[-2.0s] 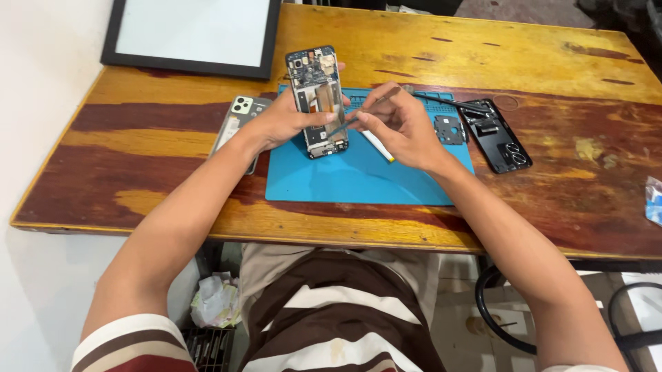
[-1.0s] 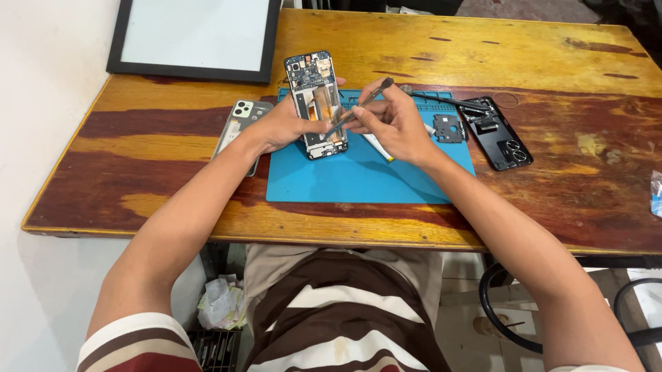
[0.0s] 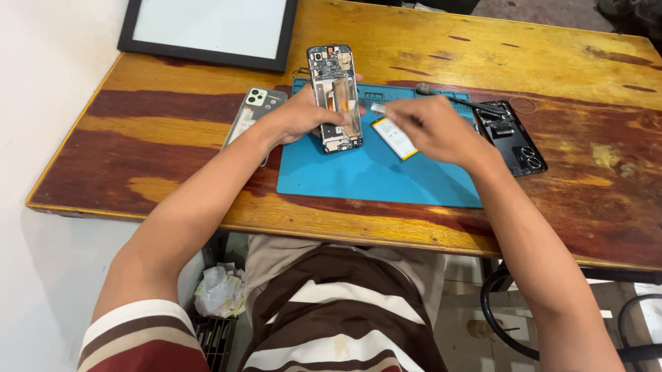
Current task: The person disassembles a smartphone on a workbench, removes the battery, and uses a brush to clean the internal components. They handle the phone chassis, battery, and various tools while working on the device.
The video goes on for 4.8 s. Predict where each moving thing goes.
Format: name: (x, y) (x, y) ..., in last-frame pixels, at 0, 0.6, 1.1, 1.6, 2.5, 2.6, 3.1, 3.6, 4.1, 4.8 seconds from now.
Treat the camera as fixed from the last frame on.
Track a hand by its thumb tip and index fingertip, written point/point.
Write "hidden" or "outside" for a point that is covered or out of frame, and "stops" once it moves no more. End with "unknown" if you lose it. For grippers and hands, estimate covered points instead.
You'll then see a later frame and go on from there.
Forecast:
flat metal pry tool: (398, 115) (372, 136) (375, 135) (385, 136) stops
right hand: (389, 118)/(380, 108) (382, 140)/(366, 133) (379, 138)/(371, 133) (379, 140)/(364, 132) (377, 140)/(366, 135) (377, 140)/(364, 133) stops

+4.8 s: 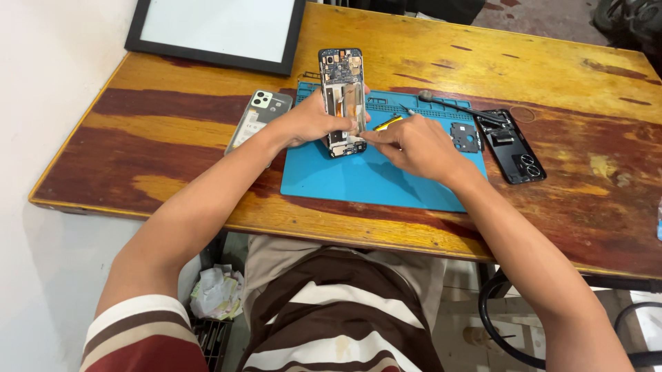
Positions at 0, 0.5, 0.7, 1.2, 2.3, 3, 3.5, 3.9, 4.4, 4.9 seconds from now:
flat metal pry tool: (385, 143) (385, 143) (385, 144) (388, 143) (387, 142) (385, 145) (385, 143) (384, 143) (413, 109) (393, 118)
left hand: (354, 127)/(367, 94) (357, 127)/(368, 92) (358, 128)/(369, 93) (358, 129)/(370, 94) (357, 128)/(369, 94) (358, 127)/(369, 93) (358, 126)/(369, 92) (357, 127)/(368, 92) (357, 127)/(370, 93) (366, 133)/(381, 95)
right hand: (376, 145)/(362, 137) (374, 147)/(362, 137) (374, 148)/(361, 136) (378, 148)/(364, 139) (378, 146)/(366, 136) (374, 148)/(362, 138) (372, 148)/(359, 137) (375, 148)/(361, 134) (397, 112)/(402, 118) (386, 122)/(385, 123)

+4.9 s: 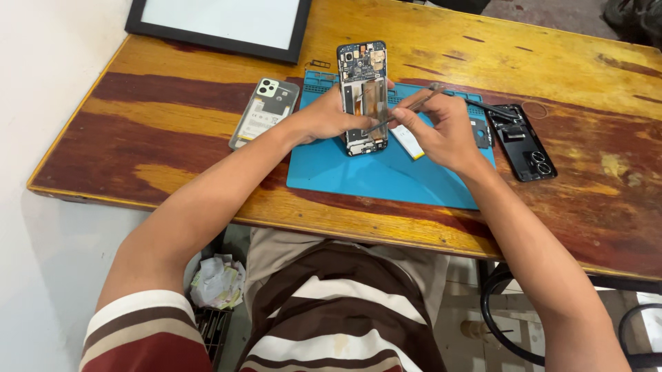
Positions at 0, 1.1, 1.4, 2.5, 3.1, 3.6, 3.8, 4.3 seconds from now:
flat metal pry tool: (403, 111) (415, 107) (420, 121) (400, 149) (403, 137) (395, 136) stops
left hand: (375, 125)/(392, 86) (374, 128)/(384, 92) stops
right hand: (396, 114)/(396, 116) (402, 116)/(391, 116) (414, 133)/(396, 126) (399, 154)/(404, 154) (400, 140)/(398, 136) (397, 140)/(392, 138) stops

